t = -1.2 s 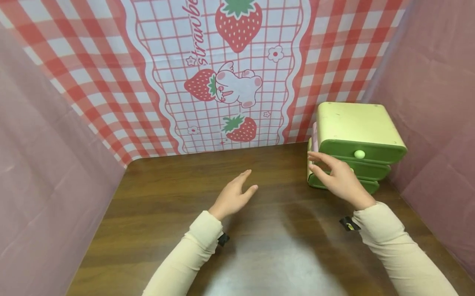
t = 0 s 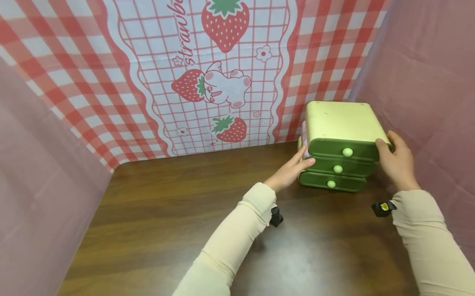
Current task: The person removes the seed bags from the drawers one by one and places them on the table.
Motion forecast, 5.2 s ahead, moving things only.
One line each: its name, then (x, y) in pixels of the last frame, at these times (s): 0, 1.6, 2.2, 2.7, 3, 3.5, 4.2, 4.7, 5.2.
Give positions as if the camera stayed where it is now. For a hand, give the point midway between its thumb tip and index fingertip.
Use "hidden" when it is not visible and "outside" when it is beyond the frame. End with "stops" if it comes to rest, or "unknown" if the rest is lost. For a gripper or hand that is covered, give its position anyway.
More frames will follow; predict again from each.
green three-drawer cabinet: (342, 144) (330, 146) (311, 148) (296, 151) (285, 152) (266, 155) (246, 160) (236, 163) (236, 162)
green top drawer with round knob: (348, 150) (335, 153) (315, 157) (299, 159) (288, 161) (270, 165) (249, 171) (238, 174) (240, 173)
left hand: (313, 150) (301, 148) (281, 153) (264, 159) (253, 162) (235, 168) (212, 175) (201, 177) (201, 176)
right hand: (388, 134) (372, 144) (355, 145) (339, 145) (326, 146) (307, 148) (286, 153) (277, 157) (277, 156)

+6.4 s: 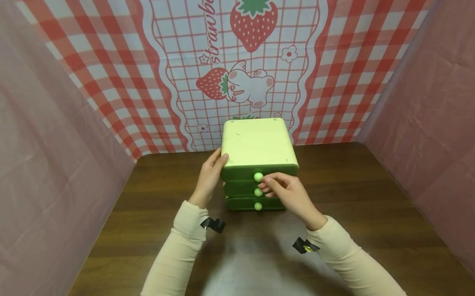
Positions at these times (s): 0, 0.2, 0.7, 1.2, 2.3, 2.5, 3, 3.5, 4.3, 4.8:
green top drawer with round knob: (259, 173) (259, 173) (259, 173) (260, 175) (262, 192) (264, 198) stops
right hand: (266, 180) (262, 183) (259, 178) (259, 181) (262, 208) (262, 215) (262, 222) (263, 225) (287, 232) (294, 189)

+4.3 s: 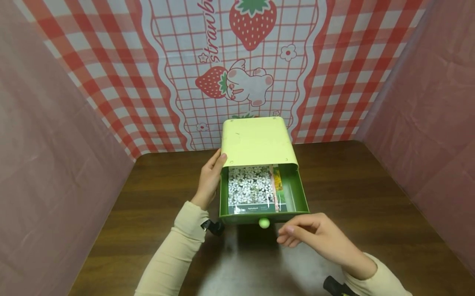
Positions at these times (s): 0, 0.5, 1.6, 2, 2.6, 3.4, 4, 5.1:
right hand: (287, 230) (294, 187) (266, 187) (263, 189) (262, 187) (266, 179) (269, 180) (275, 183)

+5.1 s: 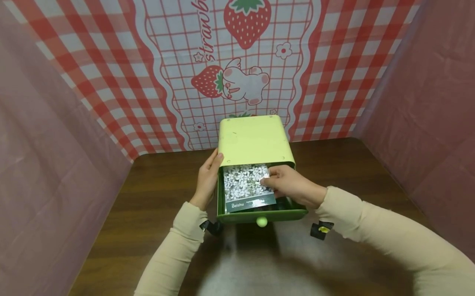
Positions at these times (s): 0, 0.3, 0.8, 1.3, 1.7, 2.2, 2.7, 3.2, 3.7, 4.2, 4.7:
white-flower seed bag: (248, 184) (251, 183) (256, 189) (262, 200) (268, 196) (295, 144) (307, 128) (307, 128) (304, 147) (301, 160) (301, 166)
right hand: (272, 182) (276, 181) (282, 189) (284, 199) (290, 195) (316, 149) (328, 133) (327, 133) (320, 151) (314, 164) (311, 168)

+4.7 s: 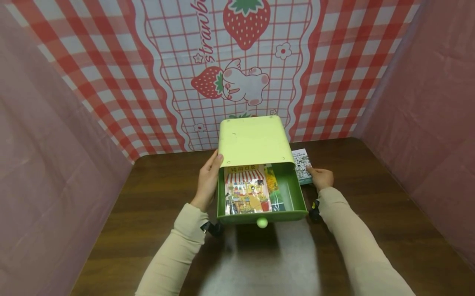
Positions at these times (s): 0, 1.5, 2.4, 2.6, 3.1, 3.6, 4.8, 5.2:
right hand: (312, 169) (309, 179) (314, 141) (311, 137) (286, 154) (265, 179) (259, 189) (258, 188)

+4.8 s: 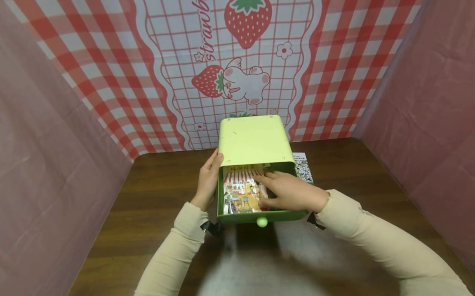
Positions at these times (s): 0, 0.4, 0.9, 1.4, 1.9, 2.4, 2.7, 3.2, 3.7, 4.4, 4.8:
pink illustrated seed bag: (245, 189) (243, 189) (244, 189) (244, 190) (244, 189) (245, 189) (247, 189) (249, 186) (252, 190) (261, 196) (285, 154)
right hand: (259, 189) (258, 188) (259, 180) (265, 172) (269, 174) (266, 188) (266, 185) (266, 177) (269, 181) (281, 188) (305, 153)

